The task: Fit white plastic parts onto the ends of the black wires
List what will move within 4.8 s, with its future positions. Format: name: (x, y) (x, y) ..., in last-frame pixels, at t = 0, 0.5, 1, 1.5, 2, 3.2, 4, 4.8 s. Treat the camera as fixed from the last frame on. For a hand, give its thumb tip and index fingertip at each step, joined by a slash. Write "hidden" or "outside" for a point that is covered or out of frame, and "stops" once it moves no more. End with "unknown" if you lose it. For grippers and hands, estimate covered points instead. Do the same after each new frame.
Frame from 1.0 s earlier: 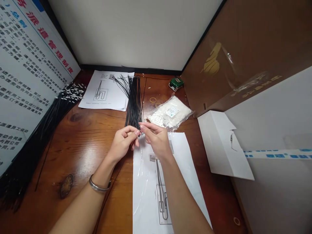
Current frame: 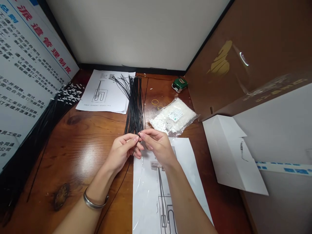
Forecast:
thin black wire: (124, 177) (126, 180) (133, 185) (126, 193) (124, 196) (124, 194) (123, 193) (120, 194)
small white plastic connector: (139, 136) (140, 135) (141, 138) (143, 139) (143, 139) (146, 140) (145, 142) (146, 143)
left hand: (141, 137)/(141, 142) (144, 140)/(142, 142) (146, 140)/(142, 143) (145, 142)/(142, 145) (145, 141)/(142, 142) (147, 140)/(143, 142) (146, 143)/(144, 145) (147, 147)/(145, 150)
right hand: (140, 134)/(140, 137) (142, 133)/(140, 135) (142, 137)/(141, 138) (144, 134)/(142, 133) (141, 140)/(143, 135) (147, 138)/(149, 140) (147, 142)/(149, 143) (148, 144)/(150, 147)

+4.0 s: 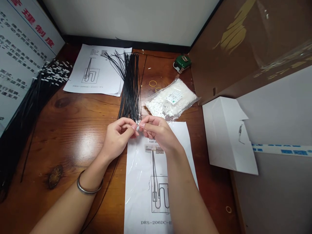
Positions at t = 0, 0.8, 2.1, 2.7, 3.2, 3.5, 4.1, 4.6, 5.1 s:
thin black wire: (112, 174) (109, 175) (109, 174) (102, 174) stops
left hand: (138, 126)/(136, 129) (139, 130)/(137, 133) (139, 128)/(137, 129) (139, 131)/(137, 133) (139, 132)/(137, 134) (136, 135)/(136, 135) (137, 134)/(135, 134) (139, 131)/(137, 132) (138, 130)/(136, 132)
right hand: (139, 125)/(141, 127) (140, 126)/(142, 130) (140, 126)/(143, 129) (140, 130)/(144, 132) (139, 131)/(143, 133) (138, 132)/(143, 134) (137, 131)/(143, 133) (139, 130)/(143, 132) (138, 128)/(140, 130)

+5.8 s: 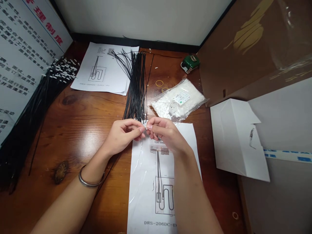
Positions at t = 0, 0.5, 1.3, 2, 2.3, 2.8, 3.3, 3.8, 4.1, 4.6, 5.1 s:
thin black wire: (110, 172) (112, 173) (119, 172) (113, 172) stops

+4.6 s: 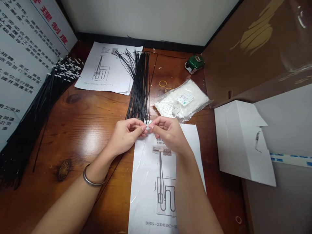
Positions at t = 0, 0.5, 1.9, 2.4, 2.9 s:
thin black wire: (114, 172) (114, 171) (109, 172) (109, 172) (114, 162)
small white plastic connector: (148, 127) (147, 128) (151, 118) (152, 116) (154, 115)
right hand: (148, 126)/(150, 129) (147, 127)/(149, 130) (151, 117)/(151, 119) (154, 116)/(154, 117) (157, 115)/(155, 116)

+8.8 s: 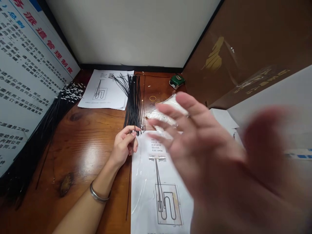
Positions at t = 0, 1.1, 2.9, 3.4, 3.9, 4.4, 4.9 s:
thin black wire: (130, 170) (130, 177) (124, 181) (122, 183) (126, 181) (128, 178) (128, 177)
small white plastic connector: hidden (161, 123) (146, 126) (142, 126) (138, 126) (146, 123) (141, 129)
left hand: (137, 131)/(139, 132) (139, 131)/(141, 137) (138, 130)/(140, 138) (139, 131)/(142, 135) (139, 132)/(141, 137) (142, 131)/(141, 138) (142, 131)/(141, 134)
right hand: (175, 110)/(166, 99) (163, 122)/(162, 120) (154, 131)/(148, 133) unknown

